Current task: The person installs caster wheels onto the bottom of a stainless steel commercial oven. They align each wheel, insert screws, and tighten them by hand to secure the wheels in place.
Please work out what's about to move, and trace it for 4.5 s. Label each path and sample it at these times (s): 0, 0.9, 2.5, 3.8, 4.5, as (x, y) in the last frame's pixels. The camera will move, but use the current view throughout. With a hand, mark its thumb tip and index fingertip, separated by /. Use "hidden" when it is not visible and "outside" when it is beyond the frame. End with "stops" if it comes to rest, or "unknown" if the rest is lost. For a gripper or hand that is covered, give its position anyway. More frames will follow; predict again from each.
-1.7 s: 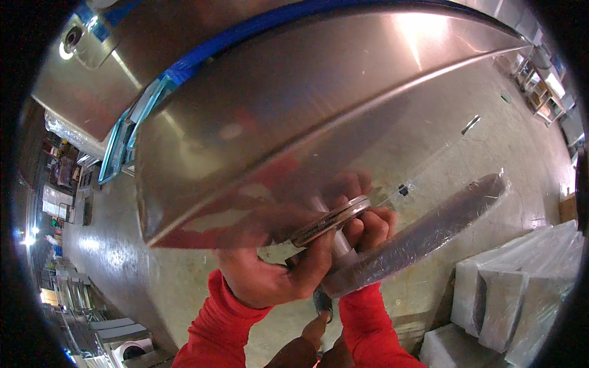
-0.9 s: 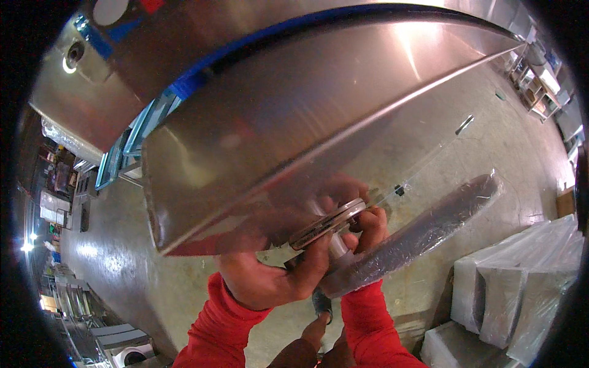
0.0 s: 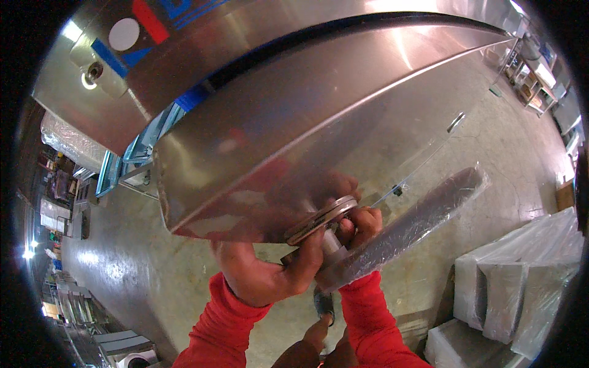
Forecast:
grey plastic-wrapped lever handle: (377, 248) (356, 224) hidden (351, 240) (374, 238)
stainless steel oven door: (341, 143) (267, 126) (341, 130) (341, 117) (342, 97)
left hand: (313, 231)/(299, 218) (292, 221)/(248, 177) (235, 30)/(235, 2) (277, 229)/(213, 151) (299, 233)/(229, 152)
right hand: (327, 222)/(344, 214) (318, 217)/(327, 204) (319, 263)/(322, 262) (396, 239)/(403, 236) (345, 235)/(357, 224)

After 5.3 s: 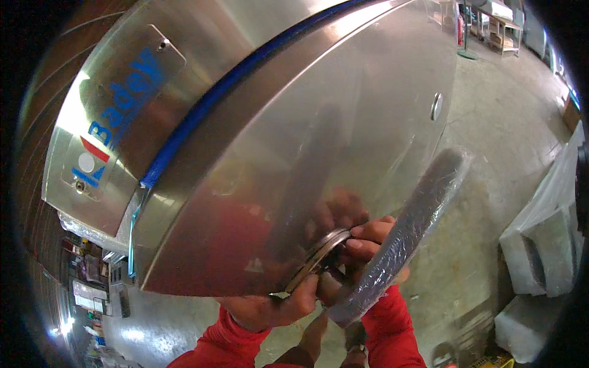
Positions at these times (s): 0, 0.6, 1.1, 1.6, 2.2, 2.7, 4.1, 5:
grey plastic-wrapped lever handle: (383, 260) (386, 251) (385, 252) (387, 249) (387, 250) (387, 248) (381, 245) hidden
stainless steel oven door: (331, 147) (333, 147) (328, 147) (328, 147) (329, 147) (330, 146) (329, 135) (316, 125)
left hand: (308, 278)/(248, 220) (315, 278)/(258, 225) (309, 280)/(259, 221) (313, 277)/(272, 221) (314, 282)/(271, 224) (309, 278)/(256, 225) (307, 263)/(230, 211) unknown
right hand: (332, 250)/(345, 238) (332, 243)/(348, 228) (329, 246)/(346, 230) (331, 245)/(347, 231) (336, 247)/(349, 229) (331, 251)/(349, 226) (340, 238)/(357, 214) (341, 313)/(346, 318)

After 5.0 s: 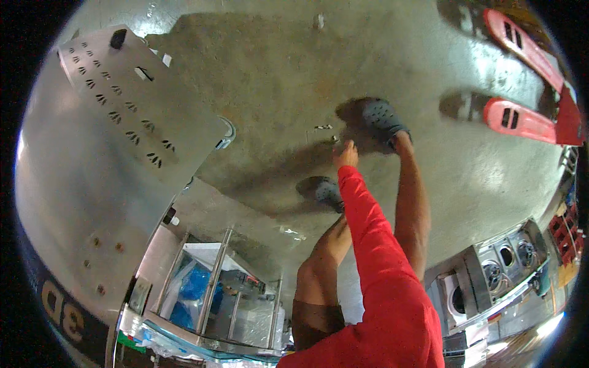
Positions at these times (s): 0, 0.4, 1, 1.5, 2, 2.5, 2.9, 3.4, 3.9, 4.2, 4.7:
stainless steel oven door: (64, 248) (64, 248) (41, 252) (51, 229) (93, 297) hidden hidden hidden hidden hidden hidden

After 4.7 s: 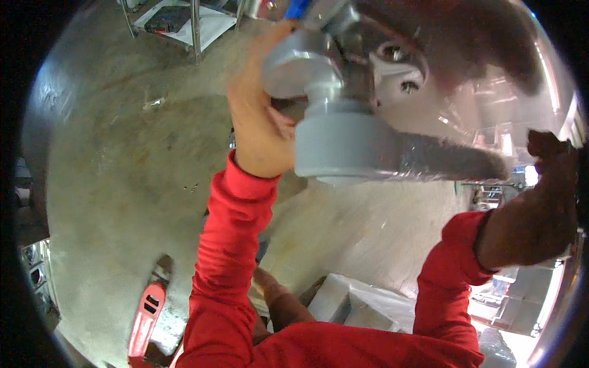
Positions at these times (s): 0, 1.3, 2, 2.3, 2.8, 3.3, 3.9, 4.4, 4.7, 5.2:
grey plastic-wrapped lever handle: (382, 143) (341, 129) (343, 130) (343, 125) (344, 118) (343, 111) (339, 116) (366, 138) (375, 129) (331, 163)
stainless steel oven door: (469, 83) (426, 61) (425, 63) (425, 61) (424, 59) (424, 54) (423, 56) (404, 72) (398, 90) (407, 115)
left hand: (331, 98)/(288, 39) (337, 122)/(310, 49) (332, 125)/(309, 53) (334, 123)/(310, 52) (334, 119)/(310, 49) (333, 114)/(309, 44) (333, 116)/(311, 46) (358, 114)/(325, 43) (369, 114)/(330, 39) (319, 157)/(299, 93)
right hand: (527, 113)/(524, 104) (439, 132)/(413, 95) (432, 127)/(408, 90) (422, 121)/(408, 93) (427, 117)/(405, 85) (422, 111)/(403, 75) (416, 110)/(407, 81) (448, 97)/(428, 82) (457, 87)/(444, 64) (391, 168)/(406, 157)

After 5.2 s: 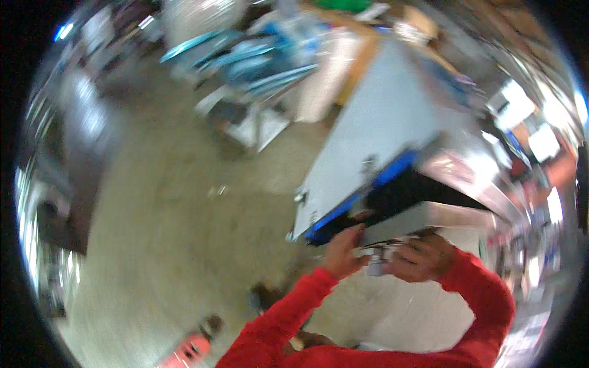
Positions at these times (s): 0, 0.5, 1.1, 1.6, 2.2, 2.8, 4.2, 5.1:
grey plastic-wrapped lever handle: (377, 264) (397, 258) (397, 258) (397, 258) hidden hidden hidden hidden
grey plastic-wrapped lever handle: hidden (501, 121) (511, 138) (316, 319) (219, 281) (230, 267) (277, 265) (309, 265)
stainless steel oven door: (414, 225) (408, 236) stops
left hand: (367, 256)/(359, 225) (301, 287)/(293, 263) (323, 251)/(319, 234) (315, 334)/(310, 297) (225, 284)/(222, 281) (234, 271)/(228, 265) (281, 275)/(275, 254) (313, 261)/(315, 234)
right hand: (393, 264)/(396, 261) (496, 128)/(500, 116) (518, 141)/(521, 130) (317, 324)/(307, 316) (254, 273)/(255, 265) (261, 266)/(261, 265) (288, 266)/(286, 266) (306, 270)/(310, 262)

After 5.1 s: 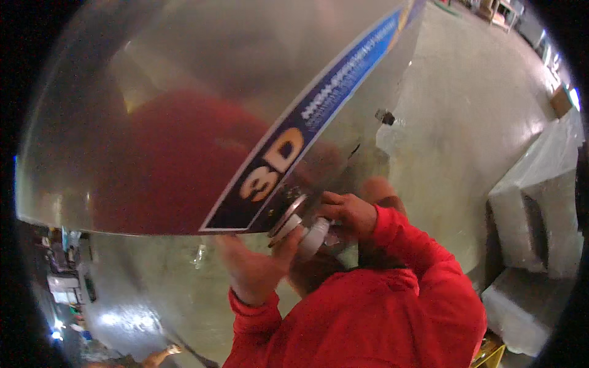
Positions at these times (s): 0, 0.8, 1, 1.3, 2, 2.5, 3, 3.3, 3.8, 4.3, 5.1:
grey plastic-wrapped lever handle: (313, 235) (274, 220) (274, 217) (271, 219) (265, 215) (259, 218) (258, 244) (256, 252) (282, 227) stops
small silver screw: hidden hidden hidden hidden hidden hidden hidden hidden (369, 172) (272, 180) (272, 182)
left hand: (299, 231)/(231, 193) (243, 201)/(183, 178) (245, 199)/(188, 175) (238, 194)/(194, 167) (231, 184)/(204, 165) (213, 185)/(189, 173) (220, 205)/(186, 192) (220, 218)/(181, 207) (254, 219)/(198, 199) (259, 209)/(202, 180) (262, 209)/(213, 180)
right hand: (329, 236)/(317, 221) (316, 219)/(305, 205) (317, 215)/(306, 202) (316, 215)/(302, 203) (319, 211)/(302, 198) (316, 214)/(301, 199) (338, 210)/(340, 203) (339, 223)/(341, 211) (368, 157)/(370, 152) (289, 183)/(285, 179) (282, 188)/(283, 183)

